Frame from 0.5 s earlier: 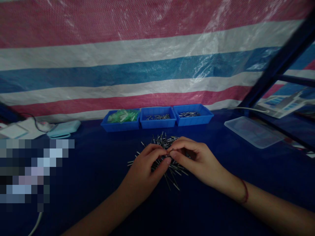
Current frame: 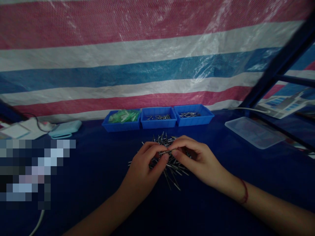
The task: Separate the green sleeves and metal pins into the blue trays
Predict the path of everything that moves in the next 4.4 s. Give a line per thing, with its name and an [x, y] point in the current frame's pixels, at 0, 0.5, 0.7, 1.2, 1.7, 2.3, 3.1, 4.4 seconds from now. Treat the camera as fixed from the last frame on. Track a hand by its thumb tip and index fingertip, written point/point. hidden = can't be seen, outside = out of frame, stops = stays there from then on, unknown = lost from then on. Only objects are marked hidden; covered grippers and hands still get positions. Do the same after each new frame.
thin metal pin: [168, 151] [164, 151] [189, 116] hidden hidden hidden hidden hidden
left hand: [166, 156]/[170, 153] [164, 155]/[166, 154] [168, 158]/[169, 152] [146, 144]/[151, 141] [158, 153]/[160, 147] [157, 149]/[157, 150] [164, 152]/[165, 151] [162, 150]/[165, 149]
right hand: [173, 152]/[168, 151] [172, 151]/[167, 152] [193, 121]/[188, 121] [190, 129]/[188, 122] [174, 152]/[169, 146] [172, 154]/[167, 149] [171, 155]/[166, 158] [173, 153]/[172, 154]

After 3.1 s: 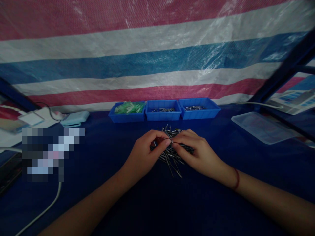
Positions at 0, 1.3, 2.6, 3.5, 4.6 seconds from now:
left hand: [168, 141]/[169, 141] [166, 140]/[169, 139] [144, 128]/[150, 126] [157, 134]/[158, 135] [171, 146]/[174, 144]
right hand: [174, 144]/[169, 147] [176, 142]/[175, 144] [200, 116]/[198, 112] [177, 140]/[174, 136] [175, 143]/[173, 142]

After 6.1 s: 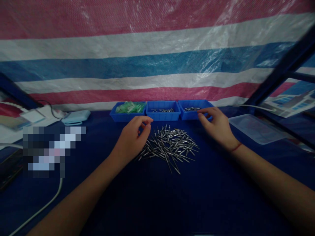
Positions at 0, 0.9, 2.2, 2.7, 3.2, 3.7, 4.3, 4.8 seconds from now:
left hand: [150, 127]/[153, 124] [163, 141]/[164, 142] [168, 139]/[171, 140] [166, 139]/[169, 139] [165, 138]/[168, 140] [158, 136]/[163, 131] [149, 139]/[152, 140] [151, 143]/[152, 145]
right hand: [199, 115]/[196, 113] [171, 146]/[168, 142] [171, 145]/[168, 149] [174, 141]/[172, 140] [179, 140]/[173, 137] [199, 113]/[199, 107] [178, 136]/[173, 132] [176, 140]/[171, 137]

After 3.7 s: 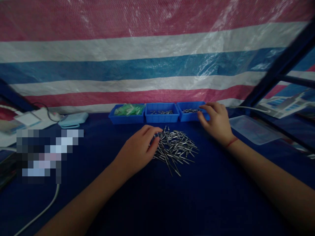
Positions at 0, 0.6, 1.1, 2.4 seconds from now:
left hand: [158, 139]/[163, 133] [149, 141]/[152, 143] [151, 145]/[152, 147] [168, 142]/[169, 146]
right hand: [198, 114]/[198, 109] [178, 138]/[173, 134] [176, 141]/[171, 139] [174, 145]/[170, 141]

